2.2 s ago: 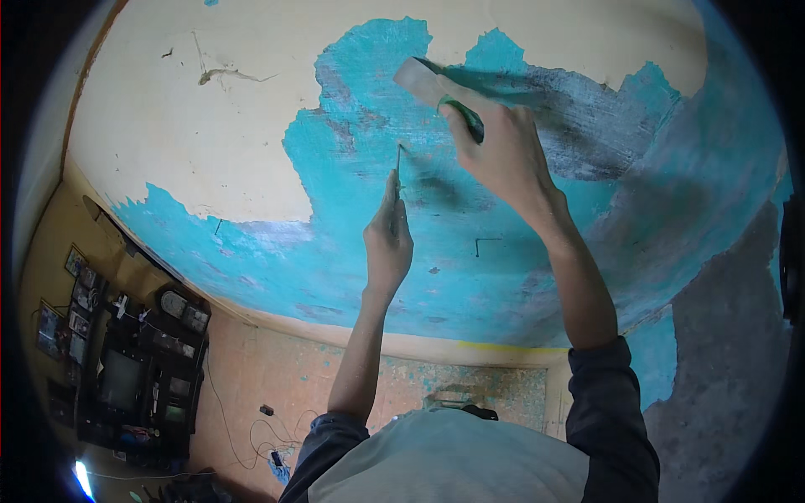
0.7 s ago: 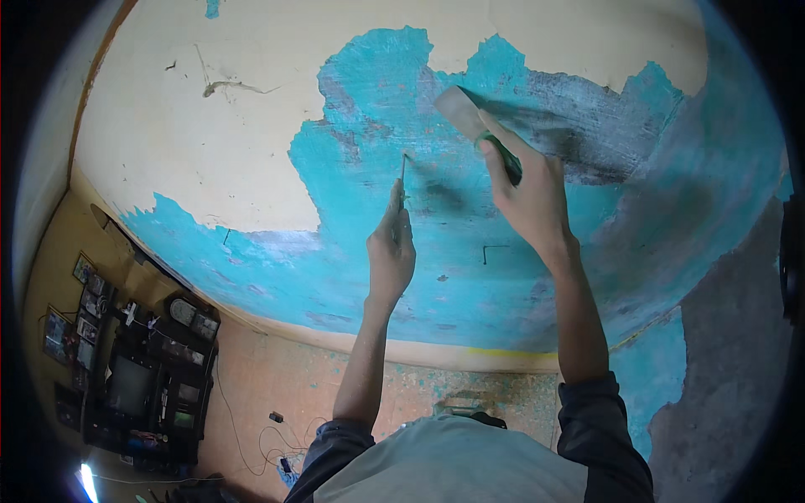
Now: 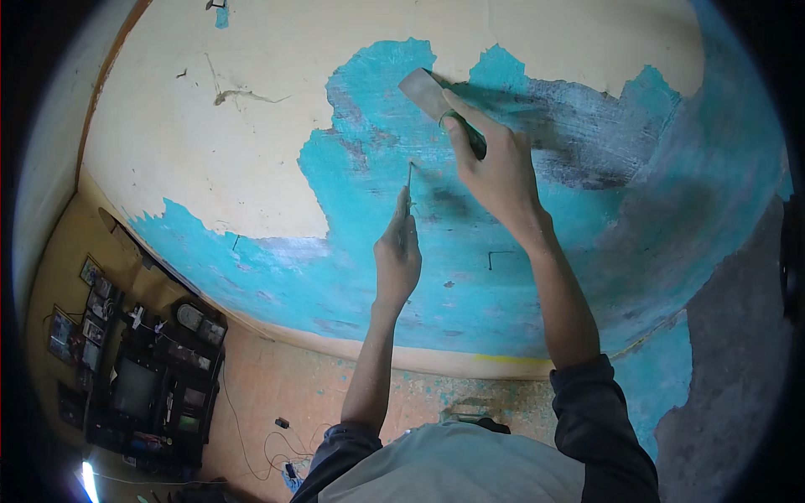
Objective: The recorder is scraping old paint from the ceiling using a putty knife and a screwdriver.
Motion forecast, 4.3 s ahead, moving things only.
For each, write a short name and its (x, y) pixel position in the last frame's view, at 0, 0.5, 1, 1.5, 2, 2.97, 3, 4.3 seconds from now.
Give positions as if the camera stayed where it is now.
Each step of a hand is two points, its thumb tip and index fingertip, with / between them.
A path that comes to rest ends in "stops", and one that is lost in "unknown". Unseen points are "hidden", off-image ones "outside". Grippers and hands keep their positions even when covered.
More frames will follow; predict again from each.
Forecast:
green-handled putty knife: (441, 109) (451, 124) (462, 140) (451, 139) (443, 124) (445, 123) (452, 129) (433, 131)
right hand: (456, 130)/(453, 101) (464, 148)/(460, 121) (467, 152)/(463, 127) (455, 152)/(454, 131) (451, 143)/(450, 122) (451, 147)/(449, 130) (454, 149)/(453, 131) (440, 145)/(436, 127)

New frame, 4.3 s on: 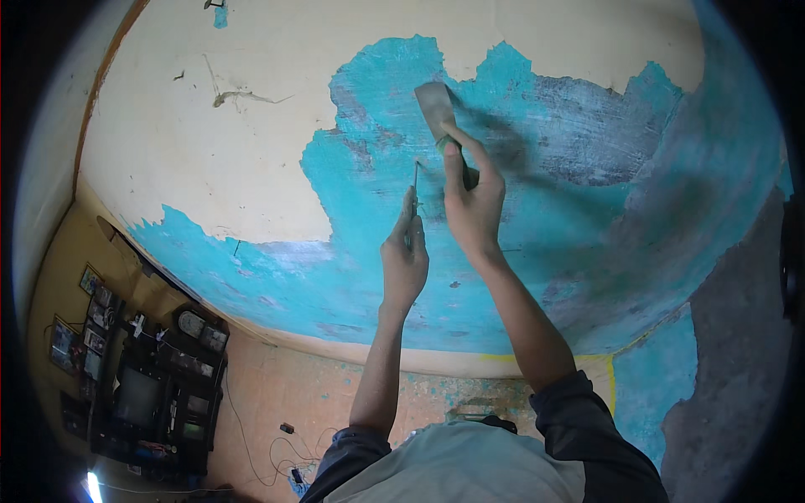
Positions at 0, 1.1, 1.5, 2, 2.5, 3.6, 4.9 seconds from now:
green-handled putty knife: (443, 130) (442, 105) (442, 88) (452, 144) (448, 131) (444, 118) (449, 128)
right hand: (450, 143)/(445, 125) (447, 124)/(440, 108) (451, 108)/(443, 95) (454, 160)/(447, 147) (451, 151)/(444, 141) (449, 129)/(441, 121) (454, 143)/(445, 135)

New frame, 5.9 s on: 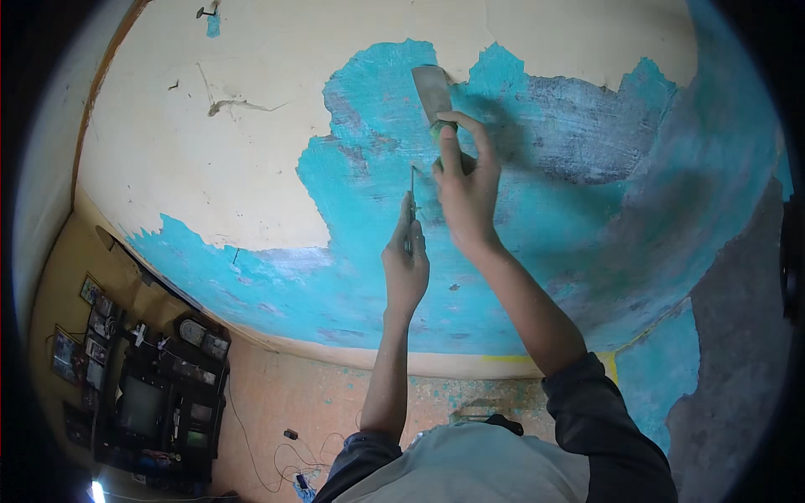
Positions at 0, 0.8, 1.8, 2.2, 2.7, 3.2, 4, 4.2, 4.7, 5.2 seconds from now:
green-handled putty knife: (439, 114) (433, 101) (440, 141) (443, 149) (448, 136) (445, 127) (440, 129) (447, 157) (463, 166) (466, 127)
right hand: (444, 136)/(438, 125) (437, 122)/(429, 114) (442, 151)/(436, 140) (447, 161)/(440, 150) (451, 162)/(445, 151) (451, 151)/(446, 140) (444, 155)/(440, 143) (448, 168)/(445, 158) (465, 176)/(461, 165) (471, 151)/(464, 141)

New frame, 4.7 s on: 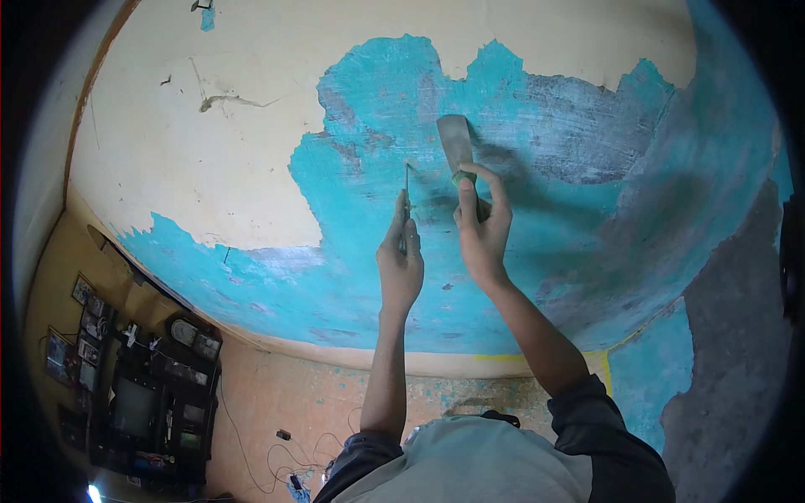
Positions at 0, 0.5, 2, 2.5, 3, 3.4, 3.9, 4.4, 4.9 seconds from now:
green-handled putty knife: (460, 163) (464, 124) (462, 128) (462, 113) (461, 148) (461, 143) (462, 122) (458, 98) (464, 144)
right hand: (463, 174)/(459, 163) (469, 148)/(462, 138) (467, 149)/(462, 139) (467, 136)/(463, 126) (468, 161)/(463, 151) (462, 160)/(458, 150) (465, 145)/(462, 137) (461, 126)/(459, 116) (465, 163)/(460, 151)

